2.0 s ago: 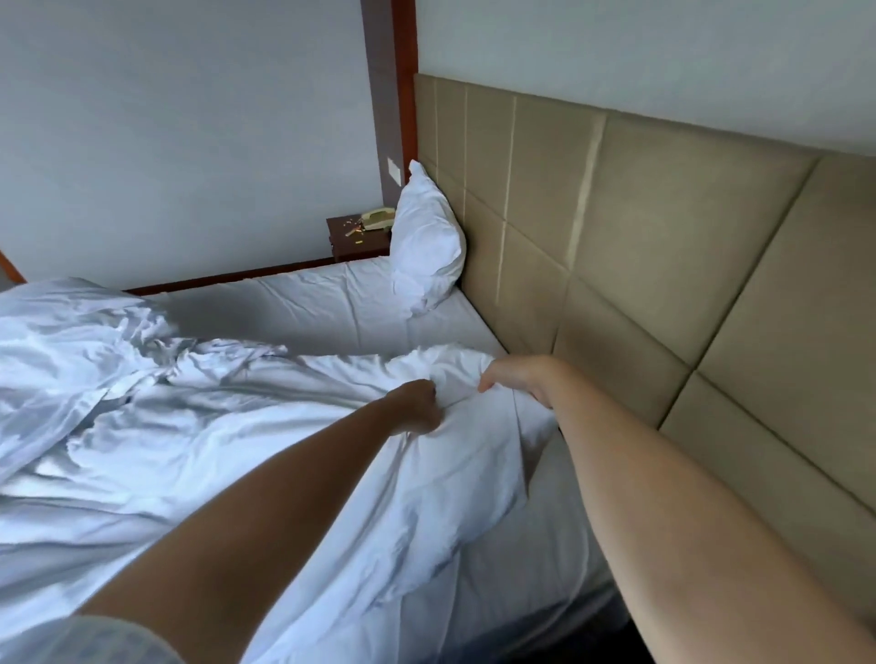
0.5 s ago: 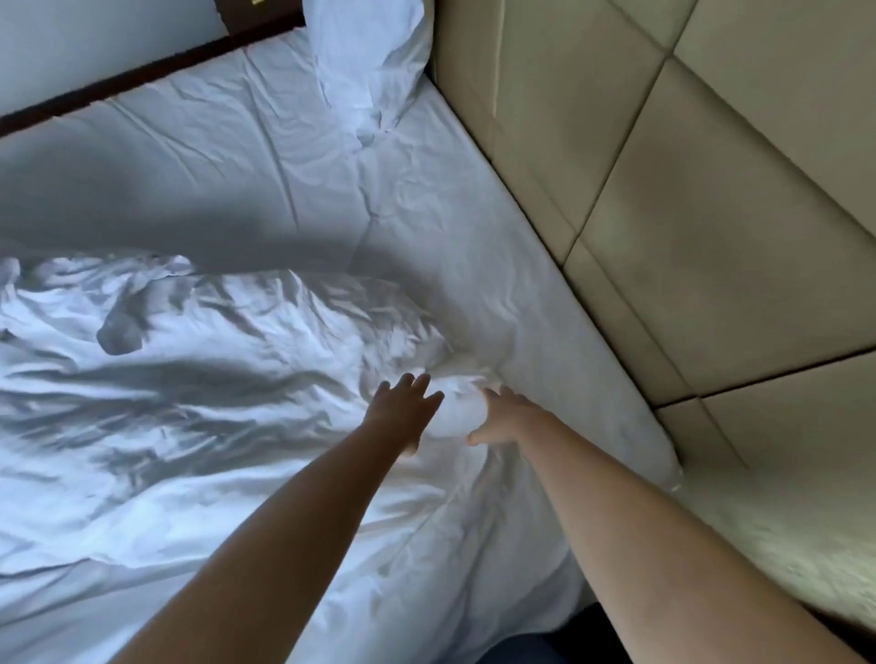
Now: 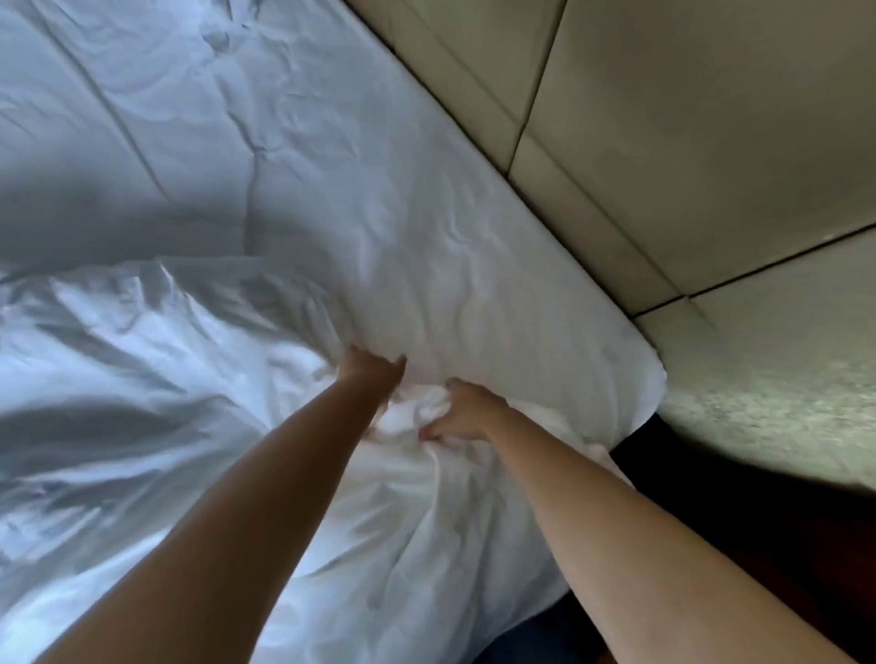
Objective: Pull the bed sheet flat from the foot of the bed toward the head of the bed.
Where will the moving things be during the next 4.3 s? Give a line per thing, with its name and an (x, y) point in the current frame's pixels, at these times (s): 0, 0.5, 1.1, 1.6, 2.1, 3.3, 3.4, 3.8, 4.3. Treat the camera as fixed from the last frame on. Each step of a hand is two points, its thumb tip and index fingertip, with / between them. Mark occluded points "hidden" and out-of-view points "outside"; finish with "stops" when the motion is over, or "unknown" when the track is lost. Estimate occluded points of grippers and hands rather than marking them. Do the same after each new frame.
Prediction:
white duvet: (178, 438) (58, 533) (123, 498) (98, 514) (217, 650) (306, 320) (68, 347) stops
left hand: (385, 387)/(402, 357) (336, 529)/(351, 472) (351, 486)/(372, 446) (371, 476)/(376, 447) (295, 299)/(295, 270) (567, 258)/(624, 182) (550, 280)/(597, 212) (365, 448)/(390, 378) outside
right hand: (417, 435)/(448, 380) (389, 590)/(413, 502) (421, 493)/(430, 453) (428, 489)/(435, 461) (472, 398)/(495, 326) (644, 346)/(678, 274) (639, 347)/(675, 276) (468, 512)/(519, 381) outside

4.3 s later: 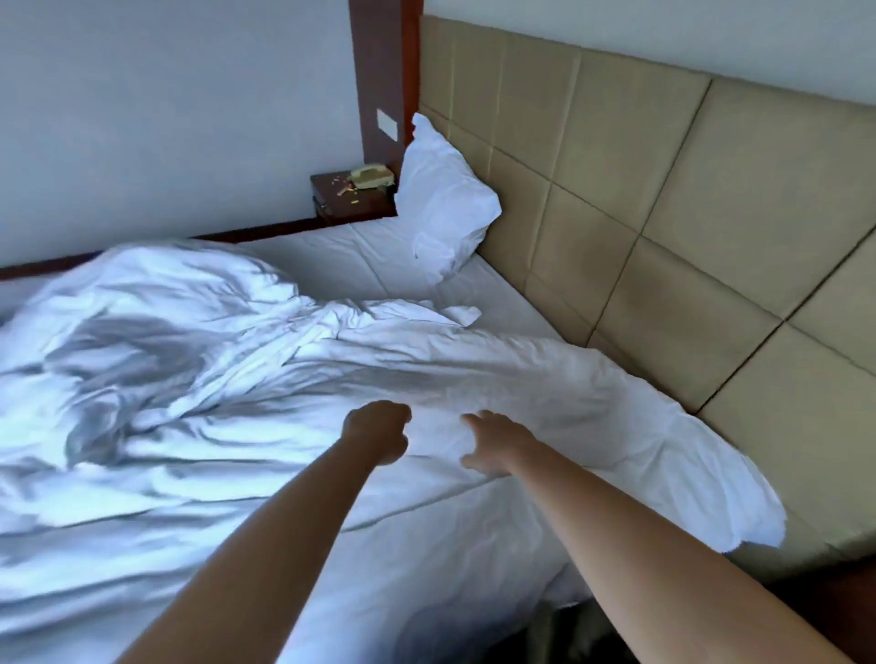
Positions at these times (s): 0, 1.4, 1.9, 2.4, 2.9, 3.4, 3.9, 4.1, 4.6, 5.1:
white duvet: (260, 404) (260, 404) (260, 404) (146, 482) (144, 462) (116, 527) (100, 530) stops
left hand: (399, 426)/(410, 407) outside outside outside outside outside unknown
right hand: (461, 456)/(464, 413) outside outside outside outside outside outside outside outside outside

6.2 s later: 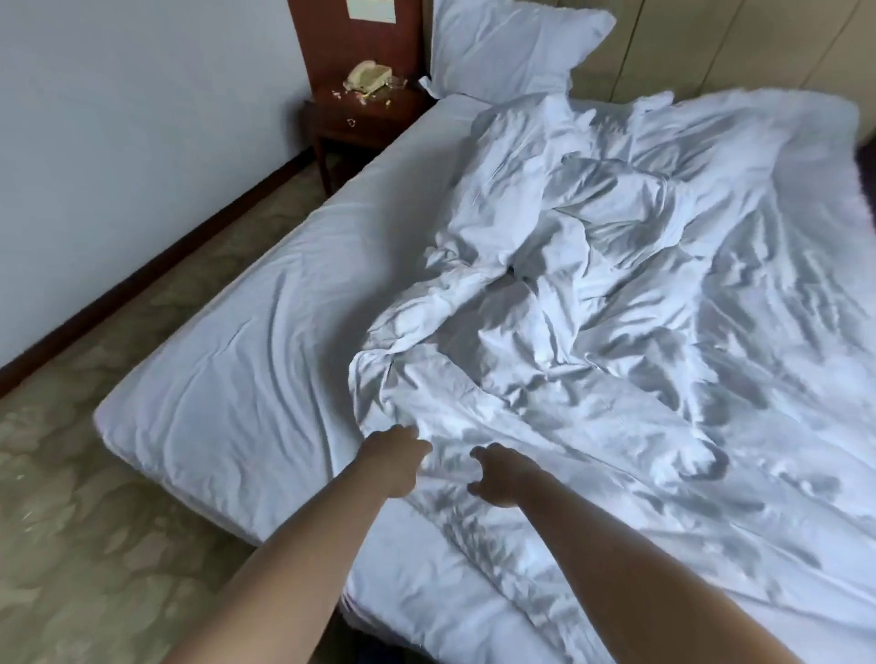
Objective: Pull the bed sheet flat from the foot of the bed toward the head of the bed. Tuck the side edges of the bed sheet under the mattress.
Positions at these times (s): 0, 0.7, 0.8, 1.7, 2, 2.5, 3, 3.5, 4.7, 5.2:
white duvet: (643, 315) (643, 315) (607, 397) (605, 381) (589, 413) (588, 409) (588, 409) (588, 409) (494, 397) (402, 414)
left hand: (409, 463)/(426, 446) (406, 437)/(435, 429) (401, 453)/(436, 433) (339, 629)/(344, 613) outside (246, 660)/(299, 630) (247, 448)/(291, 443) (335, 369)/(361, 373) (208, 358)/(230, 358) (11, 428)/(32, 431)
right hand: (468, 483)/(473, 451) (450, 515)/(453, 465) (462, 522)/(456, 496) outside outside outside/(384, 653) (291, 530)/(342, 472) (353, 418)/(399, 404) (227, 410)/(237, 406) (32, 494)/(63, 487)

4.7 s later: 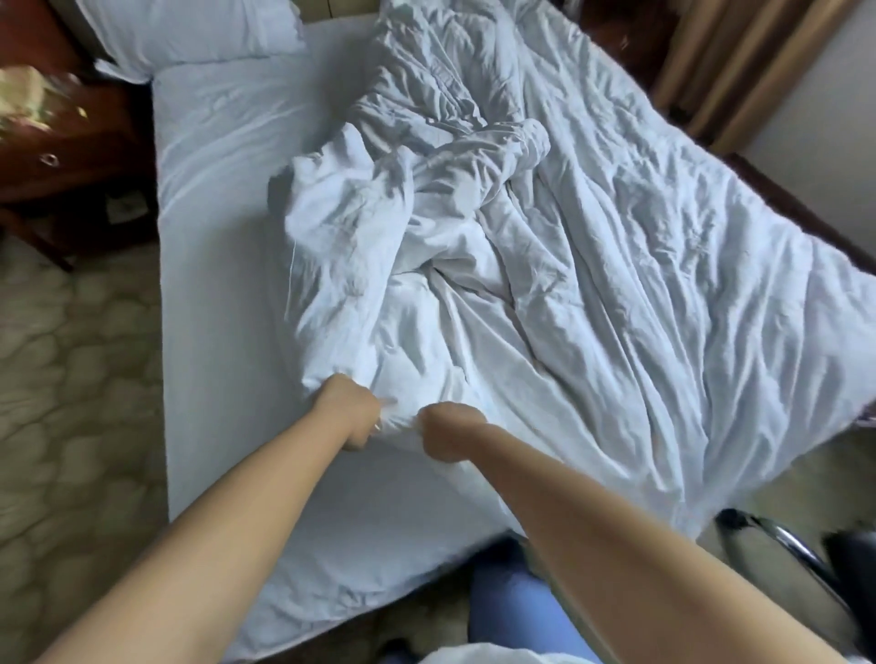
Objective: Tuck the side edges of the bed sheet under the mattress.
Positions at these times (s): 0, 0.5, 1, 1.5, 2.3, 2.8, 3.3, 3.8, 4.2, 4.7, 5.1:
white duvet: (547, 274) (549, 316) (563, 381) (531, 291) (531, 291) (405, 307) (329, 296) (106, 451) outside outside (449, 295)
left hand: (364, 418)/(368, 407) (291, 663)/(301, 647) outside outside (139, 499)/(198, 466) (193, 423)/(242, 406) (153, 416)/(230, 379) (9, 599)/(85, 572) outside outside outside
right hand: (439, 435)/(428, 432) (418, 654)/(412, 630) outside outside (224, 512)/(278, 450) (236, 455)/(309, 410) (167, 465)/(175, 488) outside outside outside outside

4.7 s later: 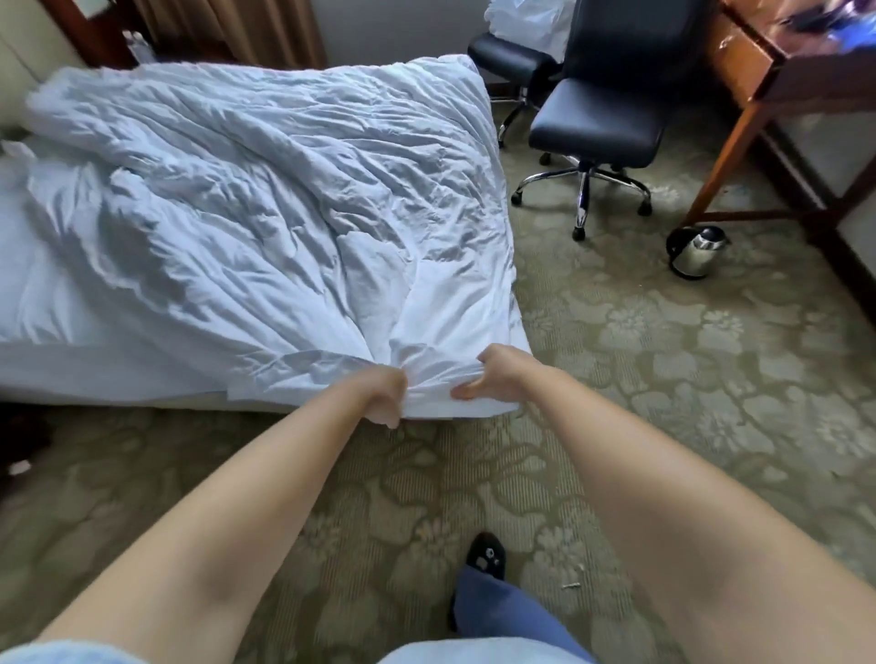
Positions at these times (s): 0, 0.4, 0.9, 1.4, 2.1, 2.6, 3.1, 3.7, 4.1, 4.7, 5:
white duvet: (315, 219) (313, 222) (313, 222) (313, 222) (313, 222) (313, 222) (298, 245) (283, 239) (241, 202) (183, 229) (158, 226)
left hand: (394, 421)/(388, 403) (366, 453)/(391, 425) (308, 411)/(327, 381) (147, 361)/(179, 339) (77, 266)/(108, 252) (84, 242)/(120, 235) (93, 269)/(135, 262) (87, 246)/(98, 250) outside/(10, 248) outside outside
right hand: (447, 392)/(478, 376) (475, 468)/(477, 434) (385, 394)/(382, 346) (218, 364)/(226, 320) (136, 276)/(156, 259) (120, 256)/(151, 247) (103, 289)/(153, 269) (115, 287)/(132, 269) (31, 278)/(40, 275) outside outside

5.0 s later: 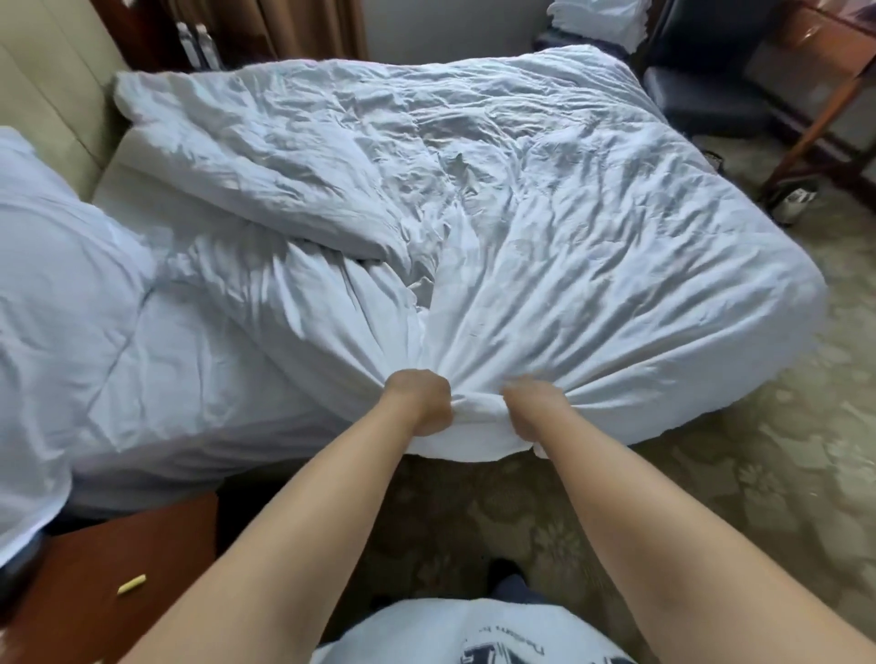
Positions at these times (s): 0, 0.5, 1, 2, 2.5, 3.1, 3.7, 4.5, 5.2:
white duvet: (493, 233) (457, 216) (457, 216) (400, 229) (387, 208) (372, 237) (343, 222) (307, 200) (265, 138)
left hand: (436, 398)/(432, 404) (319, 379)/(343, 362) (289, 317)/(308, 313) (299, 299)/(324, 289) (286, 277)/(283, 282) (225, 395)/(223, 395) (196, 382)/(217, 374) (221, 312)/(209, 304) (153, 279)/(154, 281)
right hand: (522, 414)/(512, 397) (406, 420)/(406, 360) (335, 334)/(341, 299) (291, 336)/(339, 311) (307, 314)/(310, 313) (273, 426)/(281, 422) (276, 411)/(294, 371) (239, 306)/(249, 283) (199, 272)/(176, 240)

